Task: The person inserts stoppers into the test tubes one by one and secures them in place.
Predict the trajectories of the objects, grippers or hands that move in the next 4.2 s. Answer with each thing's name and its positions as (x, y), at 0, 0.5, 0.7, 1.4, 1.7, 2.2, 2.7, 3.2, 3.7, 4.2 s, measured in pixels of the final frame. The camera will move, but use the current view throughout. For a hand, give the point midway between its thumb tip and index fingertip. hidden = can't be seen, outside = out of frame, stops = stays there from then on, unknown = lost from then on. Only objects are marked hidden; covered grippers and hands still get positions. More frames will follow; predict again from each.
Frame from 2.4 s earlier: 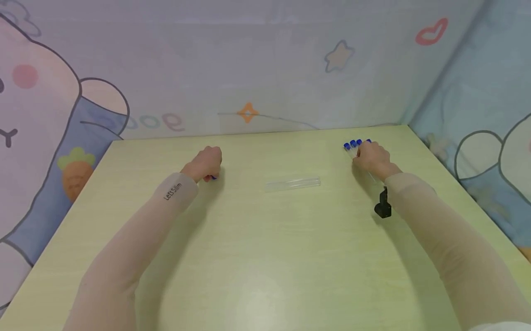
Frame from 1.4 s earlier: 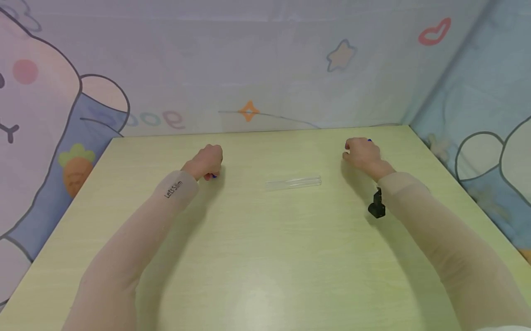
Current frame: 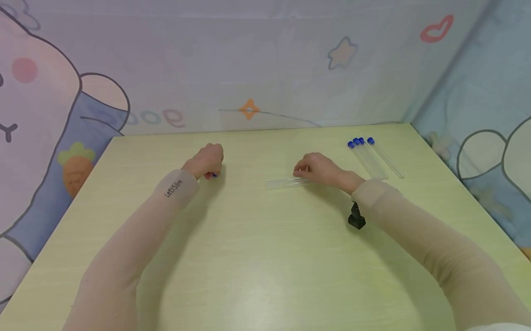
clear test tube: (294, 179) (293, 179) (294, 179) (293, 180) (294, 177) (303, 157) (309, 144) stops
right hand: (291, 173) (290, 176) (289, 177) (288, 178) (290, 174) (294, 158) (298, 146) stops

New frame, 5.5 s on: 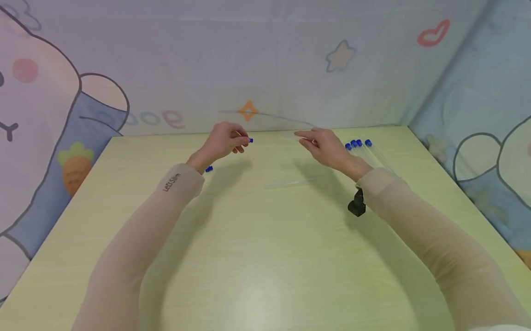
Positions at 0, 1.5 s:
blue stopper: (250, 141) (269, 141)
left hand: (249, 144) (266, 143)

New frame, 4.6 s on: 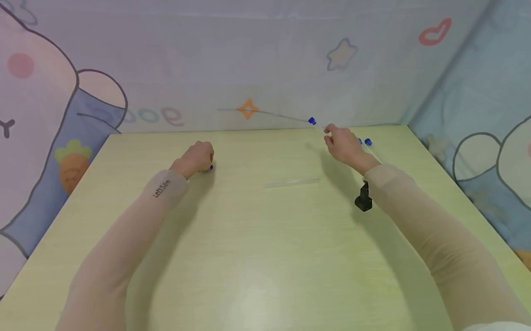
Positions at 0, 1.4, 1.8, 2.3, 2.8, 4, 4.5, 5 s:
clear test tube: (331, 139) (352, 160) (352, 162) (351, 163) hidden (352, 164) stops
blue stopper: (312, 120) (338, 143) stops
right hand: (320, 136) (343, 158) (344, 161) (345, 161) (343, 154) (296, 162) (284, 176) (284, 183)

